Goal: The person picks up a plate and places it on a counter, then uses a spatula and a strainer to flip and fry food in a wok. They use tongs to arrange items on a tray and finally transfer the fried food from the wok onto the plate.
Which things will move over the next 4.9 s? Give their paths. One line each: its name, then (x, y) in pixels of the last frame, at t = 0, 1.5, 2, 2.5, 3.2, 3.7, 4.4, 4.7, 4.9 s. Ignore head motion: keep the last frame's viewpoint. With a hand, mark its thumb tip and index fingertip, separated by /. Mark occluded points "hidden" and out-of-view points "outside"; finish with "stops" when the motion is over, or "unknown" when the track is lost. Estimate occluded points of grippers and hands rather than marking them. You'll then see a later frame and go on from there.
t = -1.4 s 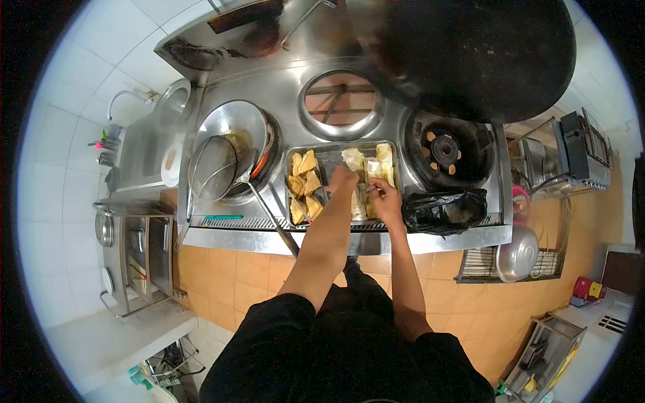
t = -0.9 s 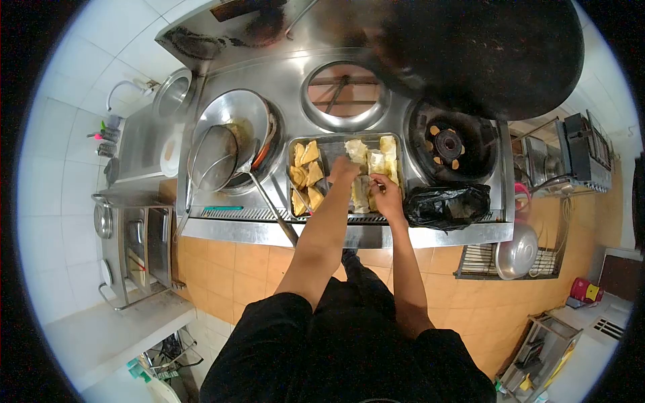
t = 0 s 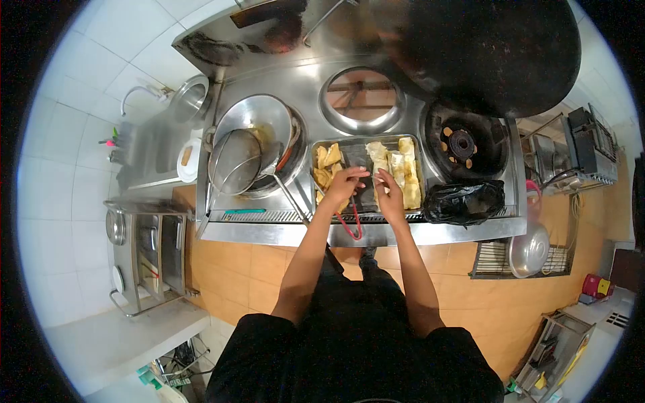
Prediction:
wire mesh strainer: (235, 162) (235, 162) (235, 162) (236, 159) (203, 133) (206, 131) (221, 124) stops
metal spatula with wooden handle: (270, 164) (270, 164) (271, 158) (257, 159) (256, 127) (251, 135) (246, 160) (233, 164) (234, 157)
red-handled metal tongs: (349, 214) (319, 207) stops
left hand: (357, 176)/(364, 168) (199, 206)/(202, 204) (208, 223)/(204, 217) (206, 219)/(202, 213) (183, 207)/(185, 213) (184, 196)/(187, 204) (191, 187)/(193, 192) stops
right hand: (374, 182)/(376, 169) (303, 234)/(311, 214) (312, 233)/(318, 223) (298, 239)/(302, 231) (303, 209)/(314, 194) (301, 157)/(297, 137) (263, 121)/(266, 116) (267, 140)/(272, 143) (260, 148)/(268, 142)

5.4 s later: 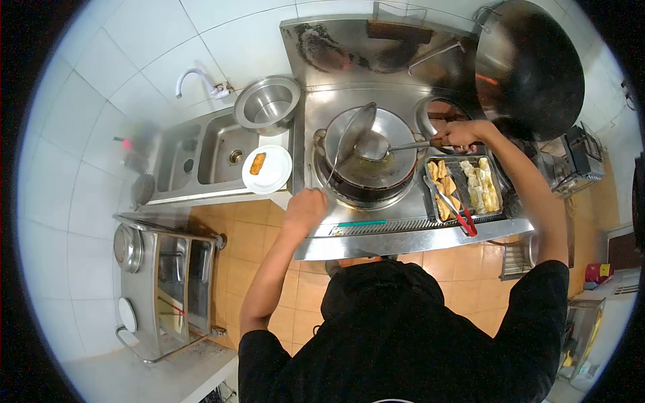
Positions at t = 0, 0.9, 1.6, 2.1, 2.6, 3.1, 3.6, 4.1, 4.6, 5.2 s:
wire mesh strainer: (356, 134) (353, 122) (347, 114) (358, 113) (360, 115) (360, 114) (355, 114) (354, 116) (348, 119) (356, 135)
metal spatula with wooden handle: (371, 146) (386, 129) (372, 142) (371, 146) (371, 146) (370, 146) (369, 140) (369, 153) (382, 133) (400, 137)
left hand: (324, 191)/(315, 201) (325, 203)/(318, 211) (330, 205)/(324, 210) (334, 203)/(328, 210) (336, 202)/(330, 210) (334, 200)/(329, 210) (332, 198)/(326, 208) (334, 200)/(329, 208) (333, 201)/(326, 211) (341, 215)/(334, 223)
right hand: (446, 143)/(435, 145) (455, 161)/(451, 150) (432, 170)/(422, 160) (430, 178)/(421, 167) (429, 178)/(421, 168) (428, 177)/(421, 167) (429, 176)/(424, 166) (429, 183)/(420, 173) (449, 166)/(441, 154) (454, 119)/(444, 118)

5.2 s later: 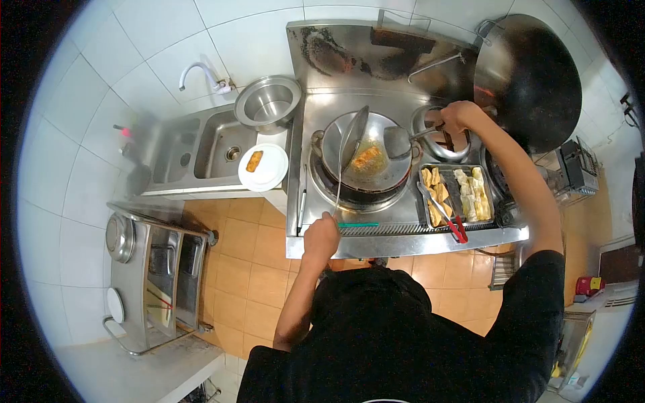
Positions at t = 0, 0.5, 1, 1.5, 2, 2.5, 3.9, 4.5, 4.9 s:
wire mesh strainer: (354, 138) (349, 134) (358, 132) (347, 132) (359, 132) (353, 146) (343, 145) (355, 151) (357, 154)
metal spatula with wooden handle: (396, 142) (384, 155) (391, 155) (390, 167) (366, 165) (373, 128) (371, 149) (362, 130) (375, 108)
golden fried spring roll: (367, 157) (356, 158) (361, 159) (360, 159) (351, 152) (376, 162) (351, 148) (369, 154) (375, 151)
left hand: (335, 215)/(327, 222) (335, 211)/(327, 218) (336, 202)/(328, 210) (322, 204)/(316, 209) (316, 187)/(314, 189) (321, 192)/(320, 202) (323, 196)/(319, 208) (329, 198)/(327, 211) (336, 206)/(335, 220)
right hand: (450, 127)/(440, 125) (446, 148)/(433, 147) (452, 160)/(442, 154) (442, 146)/(436, 148) (431, 164)/(421, 160) (449, 143)/(439, 137) (441, 149)/(431, 147) (438, 137)/(424, 132) (448, 158)/(442, 145)

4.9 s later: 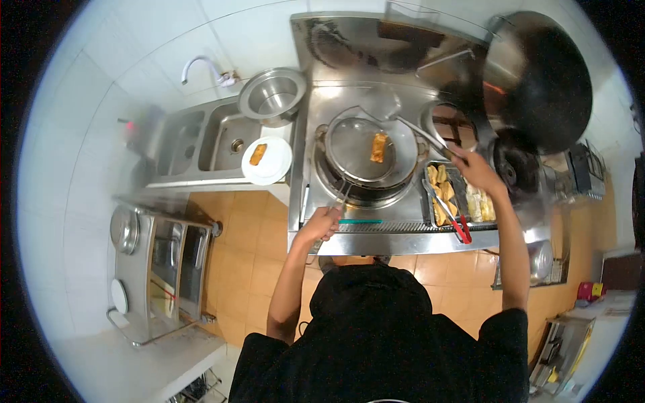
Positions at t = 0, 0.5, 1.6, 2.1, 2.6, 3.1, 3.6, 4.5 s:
metal spatula with wooden handle: (380, 103) (372, 125) (381, 115) (377, 99) (372, 111) (375, 104) (378, 96) (383, 110)
golden fried spring roll: (379, 147) (373, 143) (368, 139) stops
left hand: (338, 203)/(336, 217) (342, 208)/(344, 227) (342, 212)/(345, 230) (345, 212)/(347, 230) (346, 211)/(349, 228) stops
right hand: (454, 157)/(449, 144) (421, 203)/(417, 192) (423, 202)/(420, 189) (425, 201)/(424, 180) (423, 203)/(421, 186) (420, 206)/(423, 182) (417, 205)/(421, 182) (416, 211)/(420, 191)

